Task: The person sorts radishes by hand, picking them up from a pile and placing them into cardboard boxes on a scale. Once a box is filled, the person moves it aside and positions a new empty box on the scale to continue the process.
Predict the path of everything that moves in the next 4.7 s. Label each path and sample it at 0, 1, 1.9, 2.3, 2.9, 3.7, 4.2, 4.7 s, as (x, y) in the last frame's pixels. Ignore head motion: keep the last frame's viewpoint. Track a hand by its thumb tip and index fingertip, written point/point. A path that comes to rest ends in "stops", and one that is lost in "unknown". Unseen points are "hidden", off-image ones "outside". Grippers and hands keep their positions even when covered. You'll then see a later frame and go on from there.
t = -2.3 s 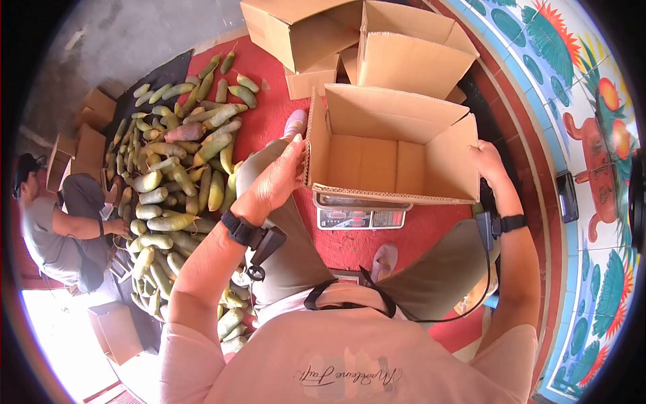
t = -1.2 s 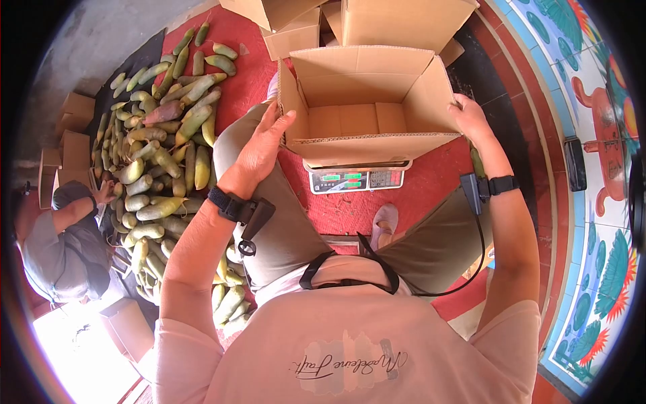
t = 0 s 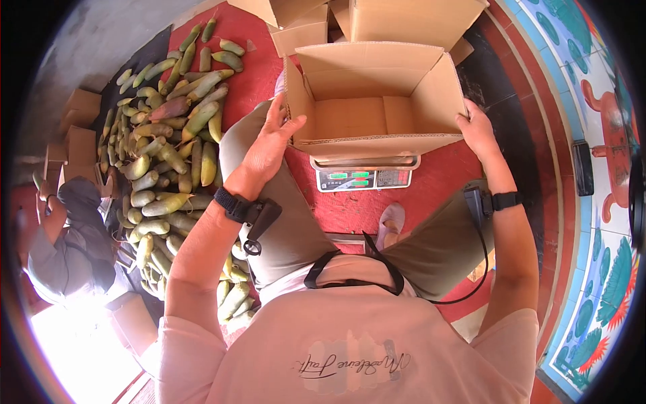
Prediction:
green radish with long root: hidden (231, 201) (137, 177) (212, 174) (319, 173) (337, 153) (384, 95) (365, 124)
left hand: (299, 118)/(287, 98) (224, 216)/(216, 207) (109, 200)/(98, 194) (149, 183)/(154, 163) (292, 153)/(279, 132) (296, 140)/(292, 118) (310, 129)/(293, 111) (314, 134)/(295, 111)
right hand: (458, 114)/(461, 99) (508, 143)/(502, 141) (498, 135)/(492, 132) (463, 135)/(451, 129) (400, 197)/(402, 190) (414, 162)/(406, 149) (427, 98)/(434, 91) (397, 117)/(401, 111)

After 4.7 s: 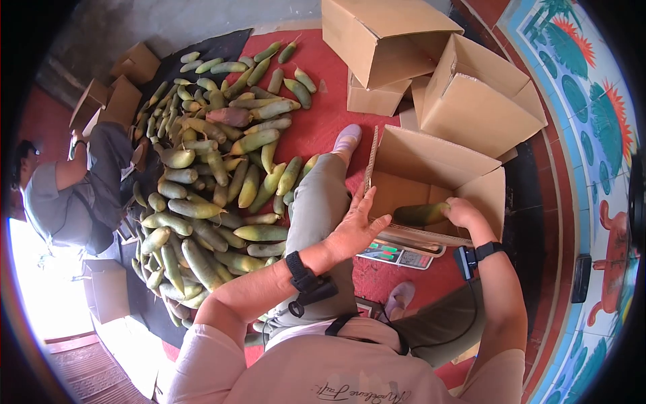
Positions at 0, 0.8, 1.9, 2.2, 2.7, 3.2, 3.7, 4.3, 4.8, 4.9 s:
green radish with curled root: (271, 288) (271, 288) (271, 288) (270, 292) (232, 240) (336, 307) (434, 217) (429, 213) (437, 210) (437, 210)
left hand: (388, 218)/(373, 187) (381, 218)/(370, 191) (281, 269)/(270, 255) (277, 274)/(267, 259) (215, 228)/(203, 216) (284, 228)/(287, 210) (278, 197)/(284, 180) (283, 261)/(281, 252) stops
right hand: (444, 212)/(448, 207) (481, 222)/(479, 221) unknown

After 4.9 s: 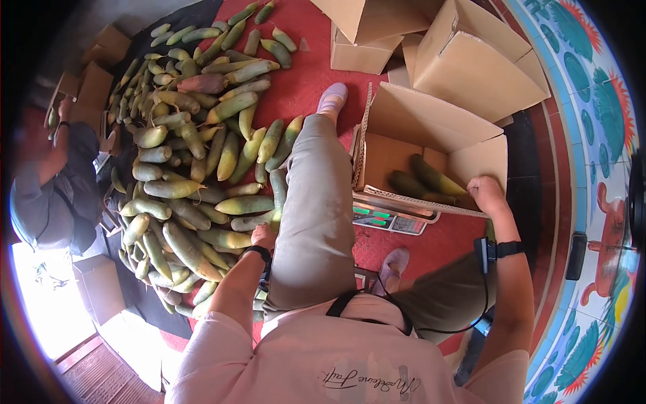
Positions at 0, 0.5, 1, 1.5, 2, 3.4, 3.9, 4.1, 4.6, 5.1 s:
green radish with curled root: (437, 177) (426, 167) (432, 173) (434, 190) stops
curved green radish: (279, 194) (276, 202) (259, 203) (234, 183) (396, 294) (432, 176) (400, 156) stops
large green radish with yellow tip: (189, 250) (189, 250) (189, 250) (189, 250) (189, 250) (191, 248) (202, 245) (208, 241) (185, 185) (400, 195)
left hand: (272, 231)/(267, 228) (269, 231)/(257, 224) (240, 230)/(245, 227) (209, 251)/(220, 229) (319, 311)/(332, 283) (181, 233)/(159, 226) (201, 233)/(182, 223) (209, 235)/(188, 217) (121, 231)/(109, 205) (278, 202)/(273, 155)
right hand: (471, 190)/(470, 188) (457, 158)/(452, 156) (473, 173)/(470, 174) (485, 188)/(485, 179) (462, 248)/(449, 213) (465, 170)/(468, 159) (484, 188)/(481, 179) (487, 198)/(484, 188) (457, 241)/(462, 194) (457, 253)/(468, 213)

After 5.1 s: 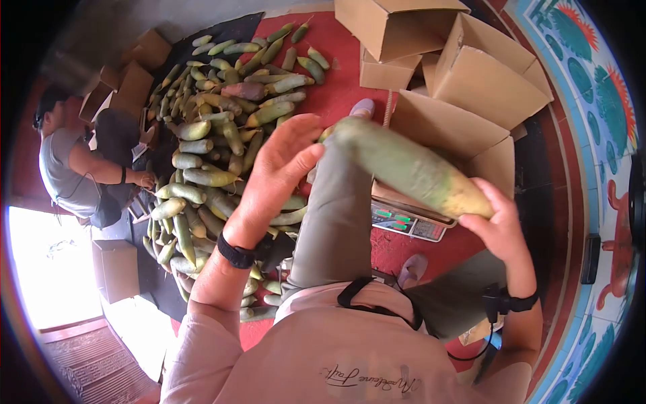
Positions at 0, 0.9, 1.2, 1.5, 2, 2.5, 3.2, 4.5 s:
large green radish with yellow tip: (412, 169) (430, 158) stops
plump green-yellow radish: (210, 178) (210, 178) (210, 178) (211, 176) (217, 174) (326, 194) (474, 164) (443, 165)
thick green radish with thin root: (183, 192) (183, 192) (183, 192) (183, 192) (183, 192) (183, 192) (183, 192) (235, 167)
left hand: (317, 147)/(314, 123) (248, 216)/(240, 207) (229, 190)/(223, 174) (221, 180)/(222, 169) (225, 174)/(212, 166) (317, 189)/(313, 168) (255, 189)/(256, 185) (222, 195)/(232, 190)
right hand: (463, 218)/(471, 184) (478, 176)/(477, 163) (493, 179)/(493, 167) (505, 191)/(504, 180) (484, 194)/(482, 180) (392, 255)/(390, 208) (486, 179)/(491, 169) (474, 193)/(474, 179)

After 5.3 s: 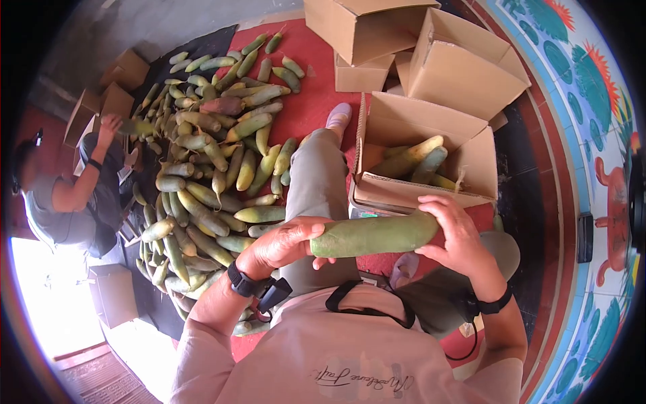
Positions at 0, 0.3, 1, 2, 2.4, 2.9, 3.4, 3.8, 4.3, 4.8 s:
thick green radish with thin root: (374, 235) (395, 193) (420, 172) (427, 181) stops
long green radish with pale tip: (202, 212) (202, 212) (202, 212) (200, 206) (204, 213) (284, 180) (378, 235) (437, 160) (407, 152) (407, 152)
left hand: (320, 223)/(344, 236) (291, 200)/(319, 193) (224, 234)/(226, 234) (223, 216)/(223, 222) (207, 217)/(215, 217) (246, 234)/(271, 217) (310, 247)/(330, 231) (238, 214)/(246, 213) (186, 248)/(174, 246) (192, 267)/(176, 271)
right hand: (420, 249)/(425, 211) (439, 223)/(450, 187) (450, 181)/(453, 163) (516, 209)/(516, 204) (491, 195)/(491, 189) (457, 203)/(460, 180) (440, 232)/(446, 203) (474, 178)/(482, 154) (453, 162)/(453, 152) (500, 199)/(502, 193)

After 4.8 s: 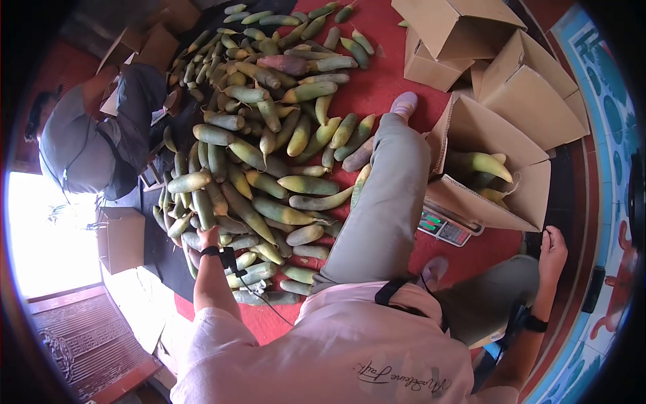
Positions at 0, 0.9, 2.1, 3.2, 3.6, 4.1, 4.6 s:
slender tapered green radish: (205, 213) (262, 196) (508, 149) (461, 146) stops
short pale green radish: (189, 182) (189, 182) (189, 182) (211, 212) (222, 190) (346, 169) (570, 273)
left hand: (217, 226)/(198, 227) (257, 203)/(266, 204) (279, 214)/(277, 214) (223, 200)/(212, 207) (225, 183)/(231, 193) (316, 210)/(326, 191) (457, 259)/(457, 232)
right hand: (547, 233)/(549, 228) (521, 228)/(523, 219) (528, 161)/(532, 159) (555, 249)/(555, 245) (547, 240)/(547, 236) (512, 224)/(513, 212) (506, 254)/(502, 242)

